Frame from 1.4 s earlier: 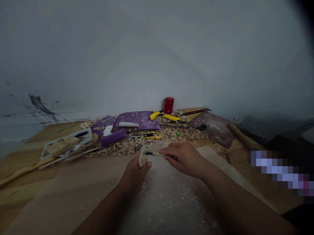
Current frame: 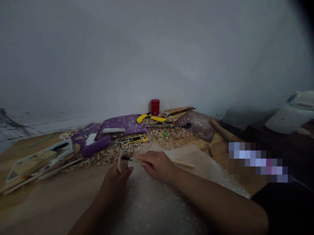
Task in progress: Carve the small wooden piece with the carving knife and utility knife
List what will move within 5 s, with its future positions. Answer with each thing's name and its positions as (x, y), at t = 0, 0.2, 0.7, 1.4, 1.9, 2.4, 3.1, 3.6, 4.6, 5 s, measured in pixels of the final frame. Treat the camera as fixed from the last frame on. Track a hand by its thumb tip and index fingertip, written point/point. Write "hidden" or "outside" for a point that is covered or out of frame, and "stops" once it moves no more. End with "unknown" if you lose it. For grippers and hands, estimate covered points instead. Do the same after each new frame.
left hand: (131, 167)/(126, 173) (131, 166)/(126, 172) (131, 167)/(127, 170) (130, 166)/(128, 167) (130, 165)/(127, 170) (130, 166)/(129, 165) (132, 165)/(127, 170) (134, 170)/(131, 171) (134, 167)/(128, 172) (132, 169)/(125, 172)

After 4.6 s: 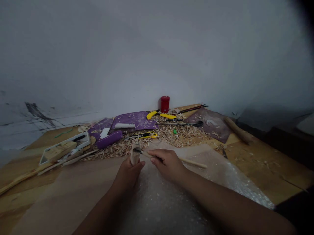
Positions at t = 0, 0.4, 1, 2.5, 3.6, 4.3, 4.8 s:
right hand: (152, 159)/(145, 154) (158, 159)/(149, 152) (153, 162)/(145, 155) (154, 156)/(149, 153) (150, 163)/(144, 152) (159, 163)/(151, 161) (153, 167)/(146, 163)

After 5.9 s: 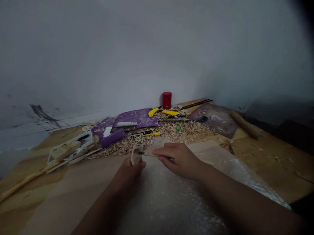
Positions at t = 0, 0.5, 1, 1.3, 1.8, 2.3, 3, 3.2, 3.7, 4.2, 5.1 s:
wooden-handled carving knife: (154, 155) (153, 157) (152, 158) (152, 158) (151, 156) (157, 157) (161, 147) (157, 152) (157, 155) (154, 156) (153, 156)
left hand: (146, 163)/(139, 166) (148, 163)/(142, 167) (148, 164)/(141, 167) (148, 164)/(142, 167) (148, 162)/(141, 166) (150, 167)/(142, 170) (143, 157)/(143, 159) (143, 158)/(143, 158) (141, 159)/(141, 155) (138, 162)/(138, 153) (138, 162)/(139, 156)
right hand: (161, 157)/(152, 154) (159, 161)/(151, 159) (158, 163)/(149, 158) (159, 162)/(149, 157) (156, 159)/(148, 156) (161, 158)/(154, 159) (168, 150)/(161, 147) (166, 154)/(158, 151) (163, 157)/(155, 155) (159, 160)/(151, 157) (157, 161)/(150, 156)

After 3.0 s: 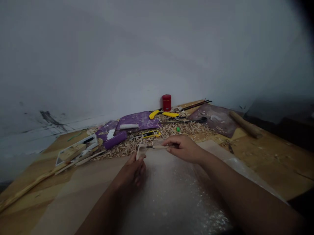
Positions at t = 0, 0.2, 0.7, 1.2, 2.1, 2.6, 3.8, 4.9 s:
wooden-handled carving knife: (161, 147) (158, 152) (157, 155) (155, 156) (154, 156) (154, 156) (155, 149) (155, 155)
left hand: (144, 157)/(145, 159) (144, 158)/(145, 158) (143, 159)/(143, 156) (140, 162)/(140, 154) (140, 162)/(141, 157) (140, 162)/(141, 159) (143, 161)/(139, 161) (140, 168)/(143, 155)
right hand: (168, 150)/(162, 148) (166, 153)/(159, 151) (163, 157)/(155, 155) (160, 159)/(153, 157) (158, 160)/(151, 156) (158, 158)/(151, 155) (162, 154)/(155, 152) (160, 160)/(153, 157)

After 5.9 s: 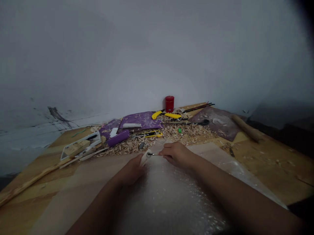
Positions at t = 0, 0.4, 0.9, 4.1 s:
small pale wooden piece: (146, 157) (146, 158) (146, 159) (139, 151)
wooden-handled carving knife: (162, 155) (163, 156) (163, 156) (156, 150)
left hand: (143, 172)/(152, 159) (143, 174)/(153, 160) (145, 173)/(154, 161) (144, 158)/(142, 157)
right hand: (165, 156)/(160, 157) (166, 156)/(160, 157) (166, 157)/(161, 157) (162, 154)/(156, 151)

